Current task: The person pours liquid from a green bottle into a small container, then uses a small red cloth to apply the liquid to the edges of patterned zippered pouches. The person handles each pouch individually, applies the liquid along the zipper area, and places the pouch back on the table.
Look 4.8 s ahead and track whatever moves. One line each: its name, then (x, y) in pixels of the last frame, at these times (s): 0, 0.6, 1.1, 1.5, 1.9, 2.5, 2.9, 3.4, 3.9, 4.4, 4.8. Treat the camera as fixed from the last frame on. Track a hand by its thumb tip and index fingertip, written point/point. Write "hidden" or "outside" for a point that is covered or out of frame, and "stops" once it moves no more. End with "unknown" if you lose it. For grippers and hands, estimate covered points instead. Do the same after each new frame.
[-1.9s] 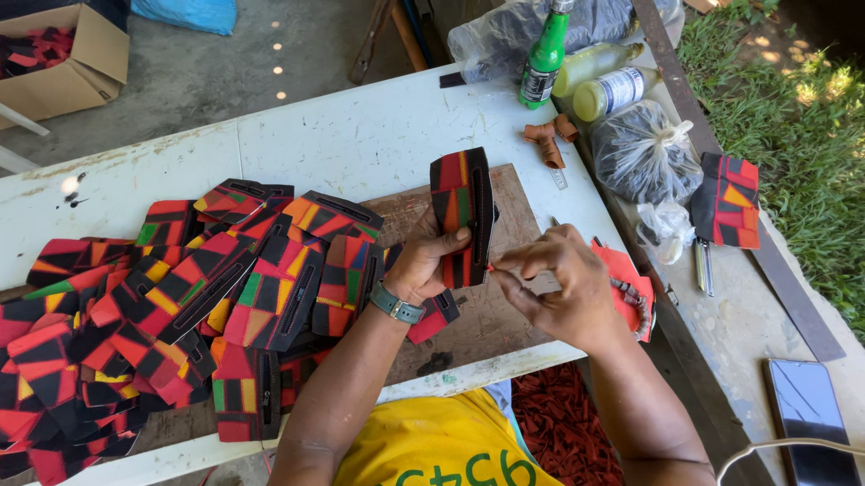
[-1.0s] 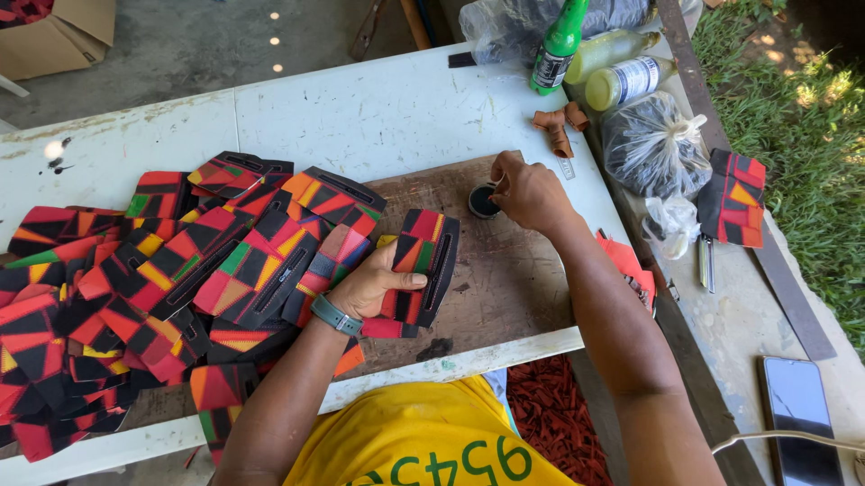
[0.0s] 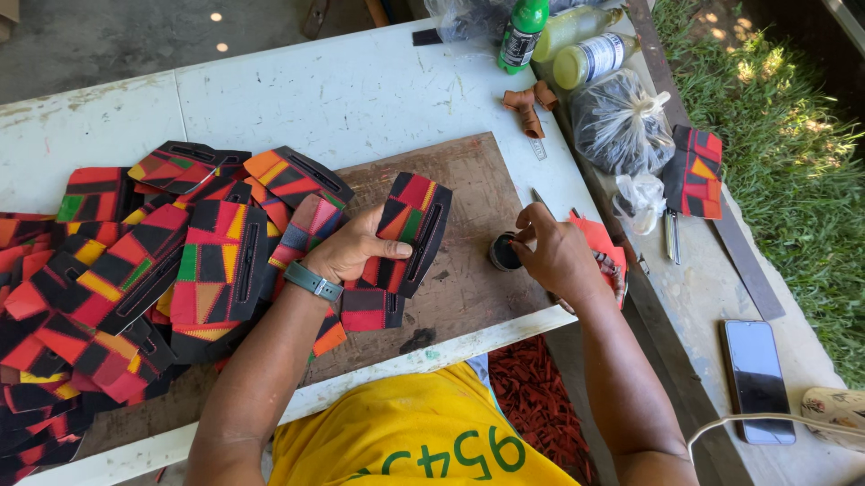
patterned pouch with red end and green patch: (409, 232) (441, 207) (489, 192) (498, 200) (496, 201) (503, 209) (498, 221) (494, 247) (494, 240) (490, 227) (492, 233)
small red cloth applicator: (518, 238) (520, 250) (526, 260) (541, 240) (538, 244) (527, 264) (535, 255) (561, 181) (550, 210) (516, 275) (520, 271)
left hand: (409, 252)/(421, 209) (442, 222)/(446, 186) (489, 209)/(494, 181) (498, 218)/(505, 183) (495, 218)/(504, 186) (501, 224)/(508, 189) (493, 235)/(505, 198) (483, 263)/(501, 225) (487, 255)/(502, 219) (487, 242)/(495, 204) (489, 249)/(500, 212)
right hand: (516, 244)/(523, 223) (519, 248)/(530, 235) (524, 276)/(557, 268) (535, 255)/(569, 249) (529, 269)/(560, 265) (537, 264)/(578, 261) (548, 254)/(589, 253) (567, 193)/(612, 186) (547, 233)/(588, 228) (522, 267)/(561, 267) (525, 264)/(564, 269)

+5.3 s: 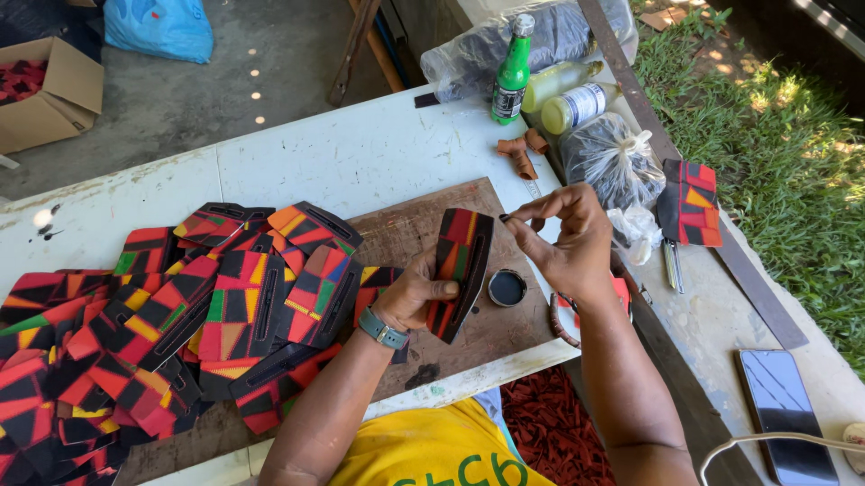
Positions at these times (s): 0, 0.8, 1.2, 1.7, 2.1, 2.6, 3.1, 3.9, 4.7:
patterned pouch with red end and green patch: (461, 270) (459, 238) (443, 229) (442, 233) (441, 240) (439, 267) (384, 158) (404, 126) (263, 135)
small red cloth applicator: (504, 217) (486, 267) (508, 274) (497, 272) (475, 294) (464, 199) (515, 264) (531, 269) (519, 273)
left hand: (455, 287)/(472, 255) (458, 252)/(466, 224) (452, 243)/(453, 214) (448, 243)/(448, 216) (446, 249)/(451, 224) (439, 278)/(446, 245) (389, 162)/(378, 148) (405, 133)/(395, 124) (260, 139)/(255, 131)
right hand: (512, 222)/(548, 211) (486, 281)/(510, 276) (517, 284)/(534, 269) (509, 280)/(531, 260) (486, 298)/(519, 289) (478, 206)/(504, 192) (526, 270)/(548, 251) (543, 278)/(564, 257) (532, 281)/(552, 261)

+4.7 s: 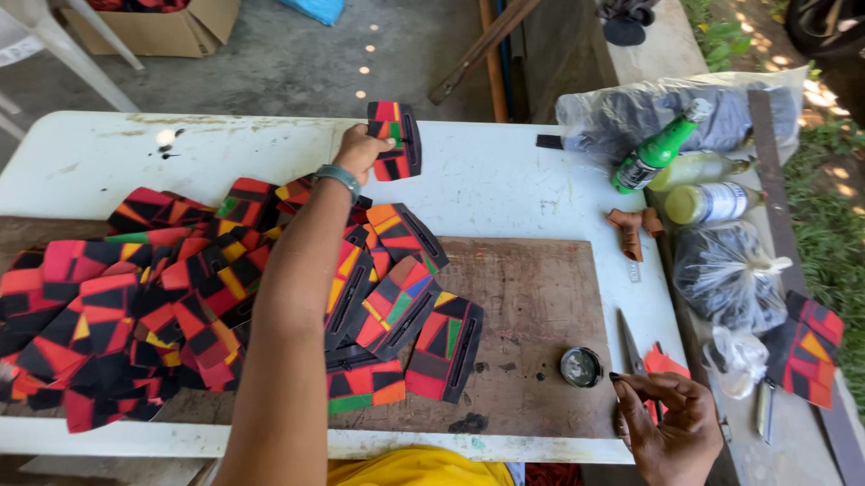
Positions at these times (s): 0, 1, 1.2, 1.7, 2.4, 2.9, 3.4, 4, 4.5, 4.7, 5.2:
patterned pouch with red end and green patch: (395, 139) (316, 158) (331, 159) (308, 160) stops
patterned pouch with orange end: (404, 236) (404, 236) (404, 236) (408, 232) (467, 258) (528, 305) (627, 284) (655, 293) (635, 327) (626, 337) (618, 344)
small red cloth applicator: (615, 377) (612, 357) (618, 356) (591, 334) (582, 342) (591, 354) (647, 359) (656, 345) (670, 315) (674, 294) (661, 300)
left hand: (389, 140)/(387, 131) (312, 158)/(292, 138) (320, 151)/(290, 134) (418, 230)/(390, 199) (444, 227)/(452, 213) (516, 287)/(529, 271) (606, 270)/(618, 251) (634, 277)/(644, 258) (614, 313)/(628, 292) (605, 321)/(623, 297) (601, 324)/(621, 304)
right hand: (628, 392)/(659, 381) (627, 359)/(644, 351) (626, 357)/(645, 352) (599, 339)/(616, 327) (580, 345)/(592, 331) (592, 357)/(605, 346) (652, 370)/(708, 381) (654, 357)/(700, 362) (674, 318)/(726, 331) (681, 307)/(734, 319) (677, 305)/(726, 314)

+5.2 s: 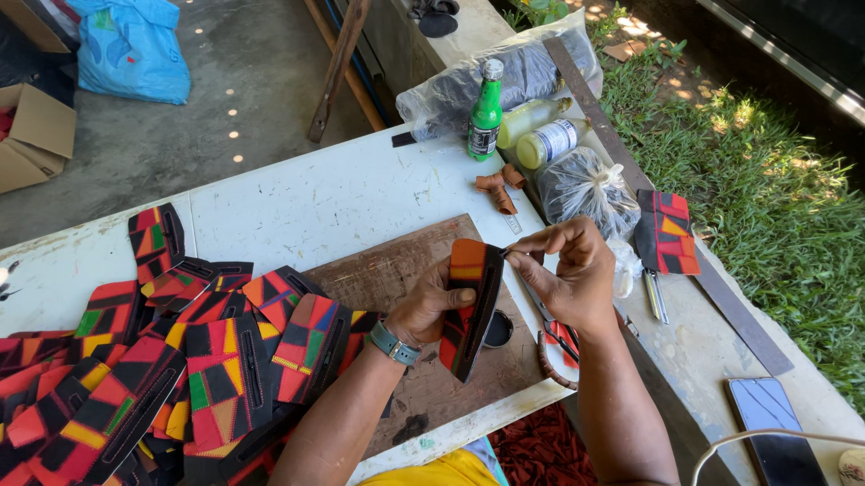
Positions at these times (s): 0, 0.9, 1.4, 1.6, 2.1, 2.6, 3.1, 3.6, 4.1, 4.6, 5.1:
patterned pouch with orange end: (472, 308) (441, 252) (433, 245) (437, 252) (453, 287) (453, 311) (450, 303) (436, 262) (445, 308) (416, 260) (422, 278)
small red cloth applicator: (506, 252) (507, 281) (499, 283) (497, 278) (488, 269) (484, 267) (481, 267) (472, 287) (476, 254) (470, 329) (431, 373)
left hand: (470, 293)/(485, 268) (432, 247)/(430, 224) (430, 240)/(419, 211) (435, 248)/(424, 219) (452, 282)/(450, 254) (449, 303)/(455, 270) (450, 296)/(455, 264) (435, 255)/(431, 226) (443, 297)/(450, 260) (419, 250)/(405, 218) (422, 265)/(409, 231)
right hand: (519, 252)/(555, 244) (515, 287)/(548, 275) (508, 290)/(541, 277) (504, 286)/(540, 274) (493, 273)/(530, 261) (492, 262)/(526, 246) (489, 268)/(520, 249) (482, 296)/(514, 278) (489, 262)/(522, 247) (483, 327)/(506, 311) (445, 370)/(476, 350)

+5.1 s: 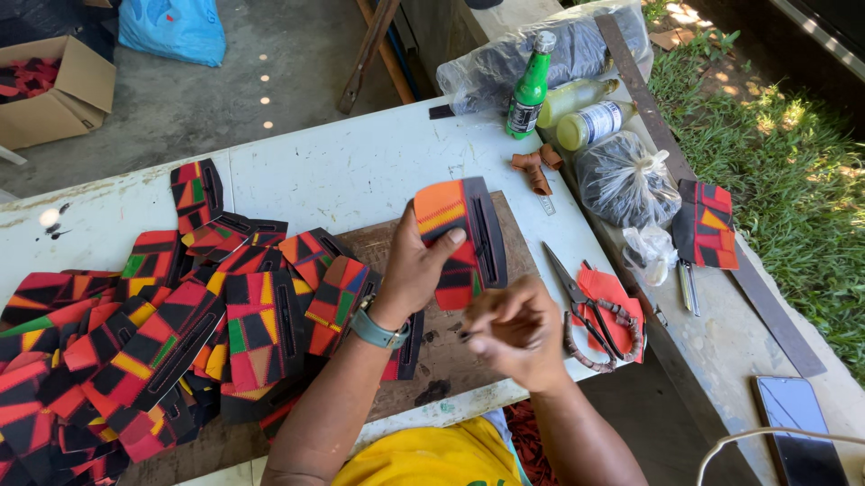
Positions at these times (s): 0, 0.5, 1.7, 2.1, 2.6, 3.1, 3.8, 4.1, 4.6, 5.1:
patterned pouch with orange end: (462, 243) (459, 265) (192, 175) stops
patterned pouch with blue stripe: (341, 300) (341, 300) (341, 300) (341, 300) (336, 297) (362, 266) (500, 265) (503, 265) (497, 253) (495, 253)
small red cloth applicator: (465, 335) (499, 224) (549, 270) (526, 259) (508, 282) (506, 282) (542, 225) (541, 229) (532, 236) (528, 239)
left hand: (463, 230)/(452, 195) (463, 254)/(457, 216) (192, 168)/(176, 155) (182, 168)/(137, 141) (340, 295)/(319, 260) (353, 250)/(358, 218) (499, 262)/(500, 244) (503, 261)/(505, 242) (492, 248)/(491, 229) (488, 248)/(486, 231)
right hand: (479, 333)/(511, 317) (508, 218)/(549, 214) (556, 270)/(581, 266) (537, 270)/(564, 256) (512, 286)/(514, 262) (505, 285)/(510, 268) (549, 231)/(593, 216) (549, 234)/(593, 222) (542, 242)/(583, 228) (536, 244)/(575, 230)

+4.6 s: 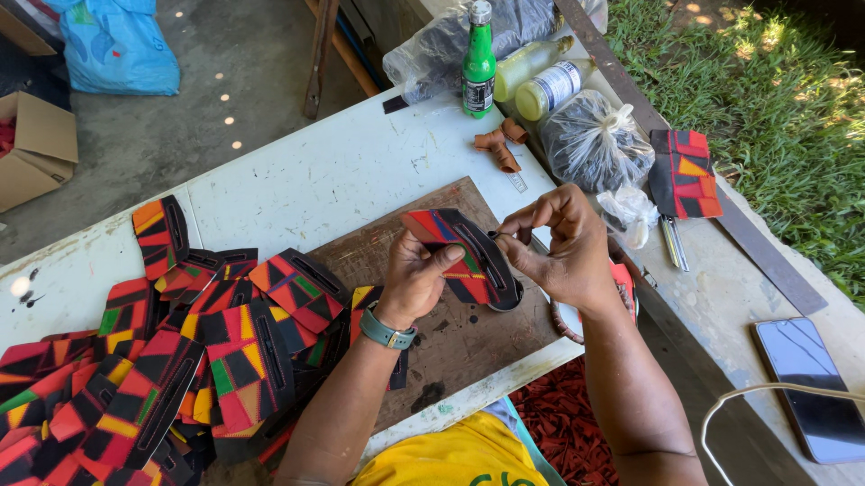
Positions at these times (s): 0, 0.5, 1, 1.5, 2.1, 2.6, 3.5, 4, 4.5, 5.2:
patterned pouch with blue stripe: (465, 257) (463, 257) (436, 237) (436, 233) (454, 248) (466, 281) (454, 246) (440, 229) (446, 241) (428, 286)
small red cloth applicator: (493, 235) (490, 238) (494, 257) (501, 281) (489, 266) (491, 233) (483, 248) (474, 279) (474, 281) (509, 233)
left hand: (458, 253)/(454, 233) (455, 253)/(450, 237) (428, 234)/(420, 212) (431, 230)/(424, 206) (451, 243)/(446, 212) (459, 272)/(463, 231) (451, 239)/(448, 207) (435, 224)/(430, 196) (444, 235)/(440, 204) (415, 276)/(412, 230)
right hand: (505, 239)/(542, 218) (500, 243)/(535, 221) (501, 265)/(536, 247) (513, 286)/(552, 265) (497, 273)/(537, 256) (500, 234)/(540, 213) (491, 254)/(525, 236) (479, 291)/(509, 280) (480, 286)/(516, 278) (518, 238)/(553, 225)

